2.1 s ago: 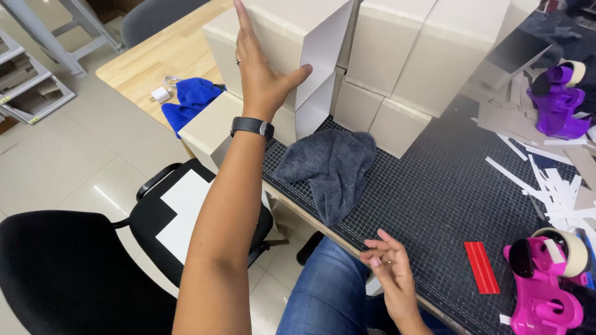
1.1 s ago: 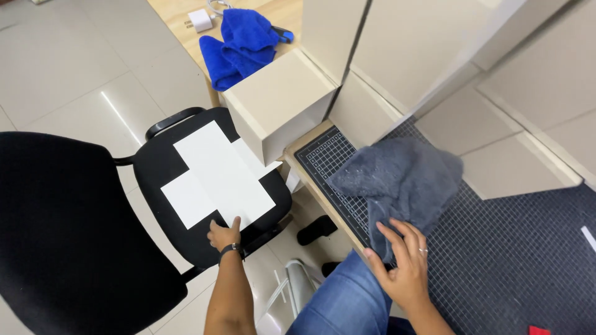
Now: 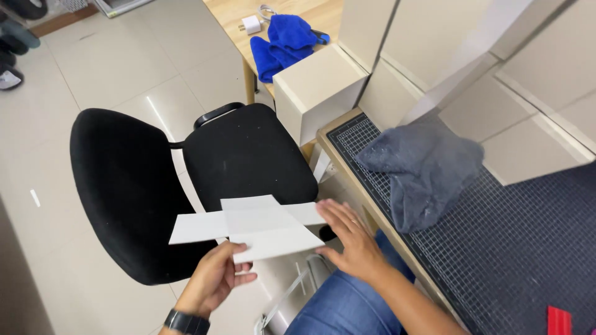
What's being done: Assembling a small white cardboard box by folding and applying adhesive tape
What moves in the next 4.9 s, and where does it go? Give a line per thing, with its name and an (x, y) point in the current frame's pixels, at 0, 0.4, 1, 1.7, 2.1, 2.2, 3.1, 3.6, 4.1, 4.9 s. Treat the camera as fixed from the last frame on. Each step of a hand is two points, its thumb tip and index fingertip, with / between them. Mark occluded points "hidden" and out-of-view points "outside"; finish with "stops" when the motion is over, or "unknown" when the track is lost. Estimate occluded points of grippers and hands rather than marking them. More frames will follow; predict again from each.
cross-shaped white cardboard box blank: (256, 226) (323, 270) outside outside outside outside outside outside outside outside
left hand: (245, 246)/(245, 246) (182, 286)/(229, 249) (424, 243)/(429, 221) (565, 257)/(549, 232) outside outside (549, 275)/(530, 270) (543, 308)/(548, 254) outside outside
right hand: (314, 249)/(318, 207) (384, 235)/(380, 229) outside outside outside outside outside outside outside outside

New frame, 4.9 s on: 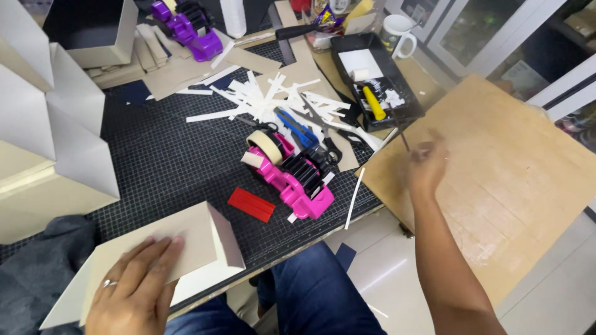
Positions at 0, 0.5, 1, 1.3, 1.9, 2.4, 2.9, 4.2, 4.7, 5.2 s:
cross-shaped white cardboard box blank: (168, 256) (175, 248) (177, 247) (188, 243) (169, 250) (163, 252) (159, 252) (171, 248) (175, 246) (176, 245)
thin dark glue brush: (398, 128) (425, 104) (418, 98) (422, 98) (417, 109) (310, 184) (283, 187) (317, 183) (343, 189) (315, 195)
left hand: (173, 272)/(177, 240) (150, 264)/(169, 238) (157, 263)/(163, 235) (167, 242)/(151, 237) (170, 213)/(140, 225) (175, 209)/(141, 221) (175, 206)/(139, 220) (175, 206)/(143, 214) stops
right hand: (418, 155)/(429, 132) (431, 100)/(423, 101) (421, 92)/(412, 94) (425, 92)/(417, 93) (418, 103)/(415, 106) (323, 181)/(310, 180) (293, 181)/(281, 182) (330, 169)/(316, 179) (357, 174)/(345, 187) (330, 185)/(315, 194)

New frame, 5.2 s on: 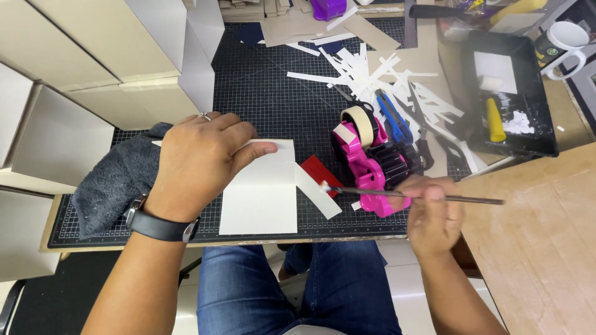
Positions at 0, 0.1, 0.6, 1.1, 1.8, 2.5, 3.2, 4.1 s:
thin dark glue brush: (413, 195) (439, 198) (398, 176) (410, 173) (384, 162) (389, 157) (420, 189) (435, 203)
right hand: (434, 190)/(411, 193) (460, 187)/(437, 196) (420, 171)/(403, 172) (434, 159)/(412, 170) (403, 153)/(384, 157) (415, 147)/(395, 152) (445, 177)/(422, 189) (467, 197)/(440, 202)

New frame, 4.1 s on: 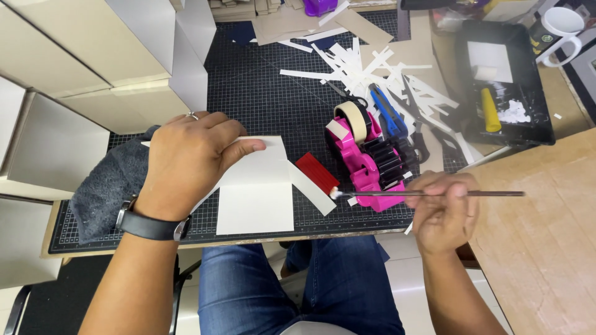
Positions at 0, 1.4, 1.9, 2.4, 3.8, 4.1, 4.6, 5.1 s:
cross-shaped white cardboard box blank: (256, 184) (256, 187) (262, 182) (257, 181) (242, 178) (242, 178) (238, 181) (257, 183)
thin dark glue brush: (428, 194) (415, 193) (595, 158) (521, 147) stops
left hand: (262, 144)/(230, 148) (260, 146)/(232, 145) (254, 141)/(229, 141) (256, 151)/(234, 133) (267, 209)/(286, 174) (255, 211)/(289, 185) (251, 249)/(289, 223) (134, 240)/(143, 219)
right hand: (460, 185)/(433, 192) (442, 184)/(416, 193) outside/(583, 141) (586, 195)/outside (289, 250)/(293, 172) (287, 251)/(295, 172) (283, 255)/(294, 175) (297, 250)/(304, 169)

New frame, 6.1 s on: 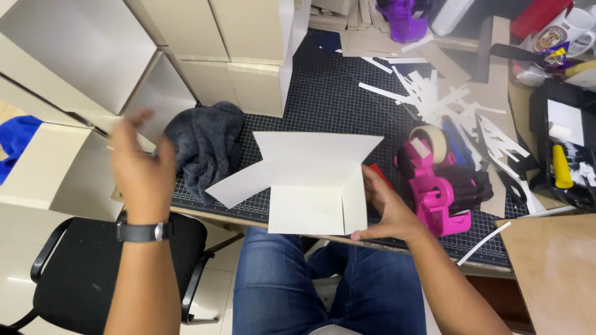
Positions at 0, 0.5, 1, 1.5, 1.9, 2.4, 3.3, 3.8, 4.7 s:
cross-shaped white cardboard box blank: (307, 183) (315, 183) (303, 179) (303, 178) (305, 170) (312, 159) (319, 158) stops
left hand: (158, 140)/(147, 112) (333, 148)/(352, 112) (325, 189)/(343, 162) (315, 210)/(343, 167) (315, 202)/(345, 165) (315, 190)/(355, 162) (344, 204)/(357, 160) stops
right hand: (355, 242)/(358, 165) (337, 227)/(349, 157) (355, 232)/(353, 161) (339, 229)/(354, 158) (335, 221)/(359, 154) (340, 210)/(368, 149) (341, 208)/(367, 167) (342, 208)/(363, 171) (339, 206)/(361, 171)

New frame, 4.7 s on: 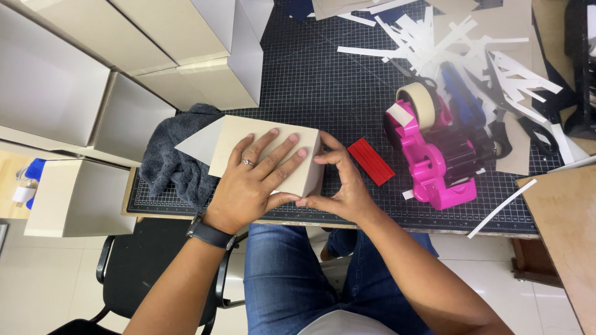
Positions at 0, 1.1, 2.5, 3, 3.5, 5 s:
left hand: (304, 200)/(307, 153) (306, 199)/(307, 152) (306, 198)/(307, 151) (306, 199)/(308, 152) (300, 185)/(305, 158) (317, 199)/(298, 184)
right hand: (299, 202)/(317, 161) (301, 203)/(317, 162) (300, 203)/(317, 165) (299, 203)/(318, 165) (299, 204)/(317, 166) (367, 188)/(387, 154)

